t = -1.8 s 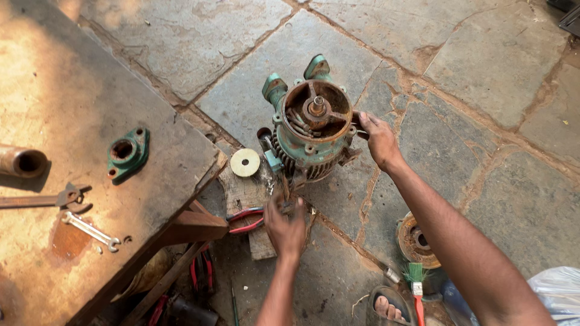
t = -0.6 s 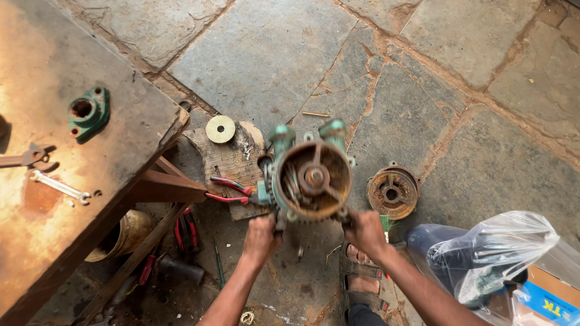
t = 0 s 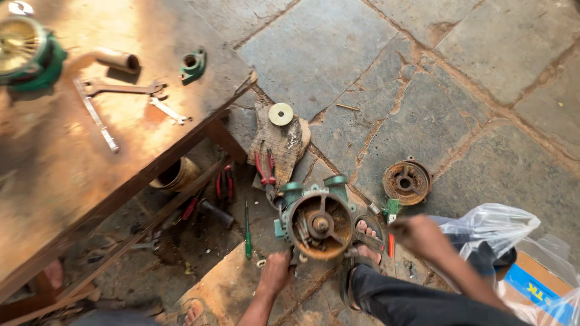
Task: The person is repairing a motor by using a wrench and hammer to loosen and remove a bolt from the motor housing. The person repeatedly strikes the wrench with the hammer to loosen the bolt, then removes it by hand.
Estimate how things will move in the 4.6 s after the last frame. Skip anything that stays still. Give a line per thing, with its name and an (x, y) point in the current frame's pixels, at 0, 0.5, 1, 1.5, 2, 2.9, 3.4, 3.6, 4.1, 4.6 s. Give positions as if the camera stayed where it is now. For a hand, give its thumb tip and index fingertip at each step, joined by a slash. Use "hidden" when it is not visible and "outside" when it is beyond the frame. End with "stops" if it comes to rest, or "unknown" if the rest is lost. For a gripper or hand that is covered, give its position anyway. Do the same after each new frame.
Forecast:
bunch of long rusty bolts: (303, 231) (303, 231) (304, 223) (296, 232) (295, 236) (282, 218) (287, 215) (284, 221) stops
left hand: (291, 265)/(289, 259) (253, 261)/(240, 238) (292, 225)/(285, 231) (294, 219)/(299, 238) (291, 217)/(299, 231) (275, 198)/(285, 206) (280, 192)/(295, 205) (275, 193)/(289, 213) (279, 197)/(290, 213) (285, 201)/(291, 219)
right hand: (393, 232)/(386, 224) (380, 251)/(381, 238) (307, 234)/(321, 238) (303, 243)/(308, 242) (316, 245)/(308, 233) (320, 193)/(324, 190) (303, 212)/(317, 204) (317, 216)/(319, 211) (330, 244)/(320, 234) (334, 235)/(338, 237)

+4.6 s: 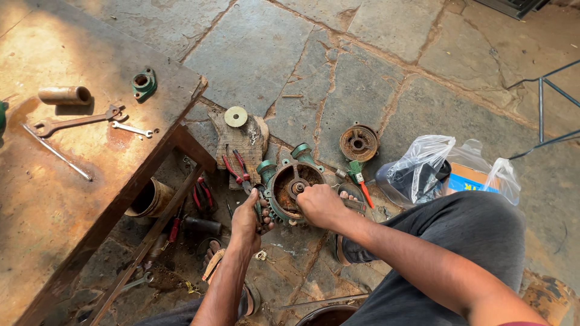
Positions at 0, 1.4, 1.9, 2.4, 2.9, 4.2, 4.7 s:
bunch of long rusty bolts: (259, 211) (250, 209) (266, 205) (114, 153) hidden outside outside
large rusty open-end wrench: (79, 120) (79, 120) (79, 120) (79, 120) (79, 120) (78, 112) (73, 47)
long thin metal rod: (57, 152) (57, 152) (57, 152) (57, 152) (57, 152) (51, 137) (51, 130)
left hand: (254, 189)/(264, 203) (245, 187)/(255, 201) (253, 189)/(272, 203) (91, 139)/(130, 145) outside (77, 147)/(90, 134) (105, 145)/(97, 132)
right hand: (306, 205)/(309, 205) (309, 204)/(312, 201) (295, 196)/(299, 188) (309, 155)/(310, 146) (305, 166)/(308, 160) (106, 105)/(107, 98) (123, 68)/(122, 71)

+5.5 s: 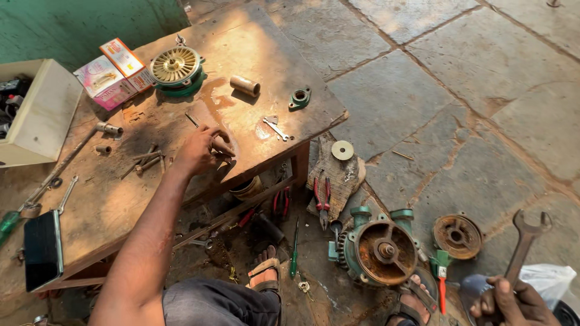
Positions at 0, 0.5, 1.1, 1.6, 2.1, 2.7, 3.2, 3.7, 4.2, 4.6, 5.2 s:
large rusty open-end wrench: (517, 263) (514, 265) (519, 271) outside outside (577, 307) outside outside outside outside outside
long thin metal rod: (210, 136) (212, 135) (214, 146) (325, 149) (420, 262) (373, 246) (400, 270) (437, 325) (428, 310) (424, 310) (424, 317)
left hand: (224, 162)/(228, 147) (225, 163)/(232, 154) (219, 149)/(219, 145) (326, 165)/(325, 162) (422, 258)/(437, 257) (375, 236)/(388, 231) (400, 257)/(417, 255) (432, 325)/(442, 312) (427, 324)/(440, 309) (425, 323)/(436, 311) (426, 325)/(432, 314)
right hand: (502, 283)/(493, 286) (502, 291)/(489, 291) (504, 292)/(491, 293) outside/(534, 315) (539, 323)/outside (547, 302)/(518, 320) outside outside outside outside outside

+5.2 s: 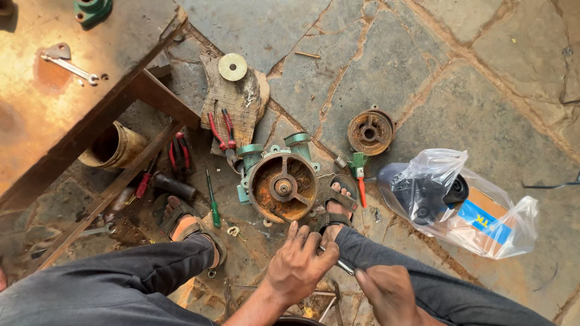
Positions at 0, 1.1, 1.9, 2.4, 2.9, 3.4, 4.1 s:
large rusty open-end wrench: (373, 288) (379, 314) (367, 283) (346, 264) (353, 266) (342, 267) (362, 285)
long thin metal rod: (322, 248) (319, 251) (315, 247) (316, 248) (313, 243) (308, 241) (307, 238)
left hand: (325, 254)/(330, 241) (318, 259)/(331, 245) (312, 249)/(319, 237) (317, 249)/(330, 233) (317, 247)/(322, 236) (306, 250)/(318, 240) (303, 249)/(312, 236)
right hand: (360, 269)/(381, 288) (355, 279)/(377, 298) (349, 274)/(357, 290) (347, 272)/(358, 286) (347, 271)/(355, 282) (343, 272)/(342, 279) (341, 267)/(355, 285)

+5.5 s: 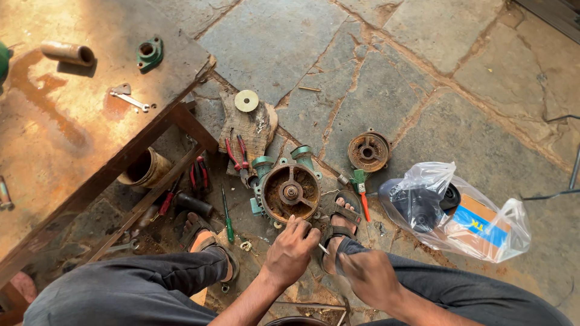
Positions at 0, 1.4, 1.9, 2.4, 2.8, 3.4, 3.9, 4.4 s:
large rusty open-end wrench: (353, 270) (343, 254) (339, 253) (382, 250) (373, 251) (360, 255) (351, 259) (340, 249)
long thin metal rod: (313, 236) (303, 233) (302, 228) (312, 231) (311, 229) (314, 229) (312, 226) (303, 221)
left hand: (308, 243)/(315, 232) (308, 235)/(314, 211) (308, 229)/(316, 210) (310, 232)/(319, 214) (309, 233)/(320, 212) (311, 231)/(322, 210) (307, 229)/(318, 206) (299, 227)/(310, 205)
right hand: (345, 262)/(355, 276) (341, 264)/(342, 279) (339, 263)/(345, 278) (347, 244)/(355, 267) (344, 249)/(346, 275) (335, 260)/(339, 285) (334, 261)/(346, 284) (335, 260)/(343, 278)

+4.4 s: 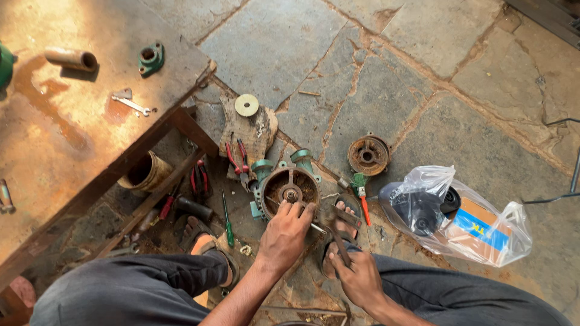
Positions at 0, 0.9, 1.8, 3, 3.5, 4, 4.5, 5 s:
large rusty open-end wrench: (341, 246) (367, 250) (364, 255) (381, 274) (396, 274) (368, 230) (390, 231) (399, 229)
long thin metal rod: (304, 218) (323, 217) (320, 215) (322, 209) (331, 209) (330, 193) stops
left hand: (300, 224)/(310, 203) (327, 226)/(341, 204) (326, 222)/(334, 198) (323, 213)/(339, 189) (333, 216)/(348, 187) (337, 208)/(349, 179) (339, 208)/(349, 180) (343, 209)/(350, 180)
right hand: (336, 257)/(343, 275) (360, 253)/(368, 268) (353, 251)/(357, 267) (354, 247)/(356, 268) (362, 244)/(362, 266) (354, 237)/(360, 262) (366, 227)/(369, 252) (371, 229)/(364, 243)

